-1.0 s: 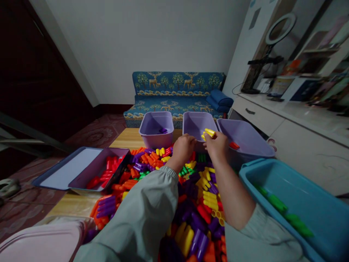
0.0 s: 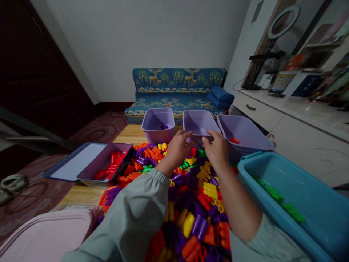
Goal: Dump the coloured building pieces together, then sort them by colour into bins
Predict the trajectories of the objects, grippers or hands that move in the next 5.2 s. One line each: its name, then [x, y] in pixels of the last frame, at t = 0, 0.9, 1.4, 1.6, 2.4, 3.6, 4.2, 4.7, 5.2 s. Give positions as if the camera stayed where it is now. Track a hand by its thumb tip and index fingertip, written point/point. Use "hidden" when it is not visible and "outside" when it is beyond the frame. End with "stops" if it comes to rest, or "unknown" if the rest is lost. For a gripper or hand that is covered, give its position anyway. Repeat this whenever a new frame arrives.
bunch of purple building pieces: hidden [184, 178] [180, 171] [180, 171] [168, 166] [175, 170] [167, 171] [155, 135] [157, 125]
left hand: [192, 144]/[193, 134] [173, 183]/[180, 173] [175, 167]/[175, 164] [176, 168]/[173, 165] [172, 165]/[171, 159] [179, 171]/[178, 160] [173, 173]/[171, 163] [156, 132]/[155, 126] [150, 107]/[152, 114]
right hand: [205, 138]/[206, 132] [190, 185]/[183, 171] [184, 166]/[186, 169] [182, 169]/[183, 165] [192, 174]/[186, 163] [183, 170]/[182, 164] [178, 175]/[177, 169] [180, 174]/[179, 168] [181, 174]/[179, 169]

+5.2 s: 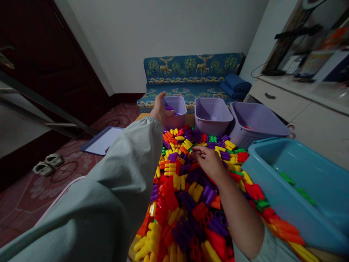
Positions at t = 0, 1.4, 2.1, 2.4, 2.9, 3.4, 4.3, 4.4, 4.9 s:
bunch of yellow building pieces: hidden hidden [193, 157] [185, 153] [187, 153] [192, 150] [196, 146] [200, 139] [212, 116]
left hand: [165, 92]/[166, 99] [179, 165]/[182, 152] [169, 174]/[173, 168] [176, 155]/[176, 157] [188, 154]/[189, 157] [187, 154]/[188, 151] [182, 152]/[182, 146] [183, 152]/[182, 145] [156, 139]/[167, 139]
right hand: [192, 153]/[190, 150] [186, 170]/[179, 163] [191, 157]/[194, 151] [188, 156]/[189, 149] [186, 158]/[186, 151] [189, 152]/[192, 150] [194, 147]/[196, 146] [197, 139]/[200, 140] [208, 116]/[210, 116]

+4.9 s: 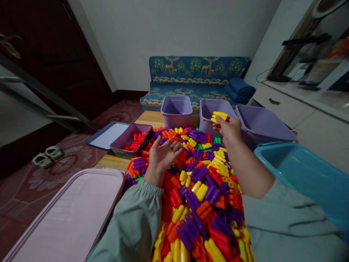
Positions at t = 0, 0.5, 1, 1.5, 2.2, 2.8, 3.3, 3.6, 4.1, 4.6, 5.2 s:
left hand: [162, 136]/[173, 137] [161, 136]/[172, 138] [162, 136]/[173, 138] [176, 140]/[178, 139] [187, 163]/[187, 148] [194, 160]/[194, 144] [197, 157]/[196, 142] [194, 163]/[197, 148] [189, 155]/[195, 149] [181, 146]/[177, 134] [187, 160]/[196, 159]
right hand: [215, 117]/[217, 117] [217, 118]/[224, 112] [217, 119]/[226, 116] [215, 151]/[214, 145] [215, 171]/[211, 151] [195, 161]/[192, 147] [198, 152]/[196, 147] [197, 154]/[198, 147] [194, 161]/[193, 148] [205, 155]/[201, 149] [207, 159]/[204, 149]

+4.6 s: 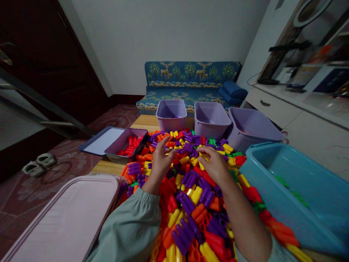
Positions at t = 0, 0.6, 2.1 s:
left hand: [176, 149]/[171, 138] [182, 163]/[191, 162] [189, 157]/[184, 152]
right hand: [200, 157]/[196, 151] [202, 161]/[199, 152] [185, 164]/[184, 152]

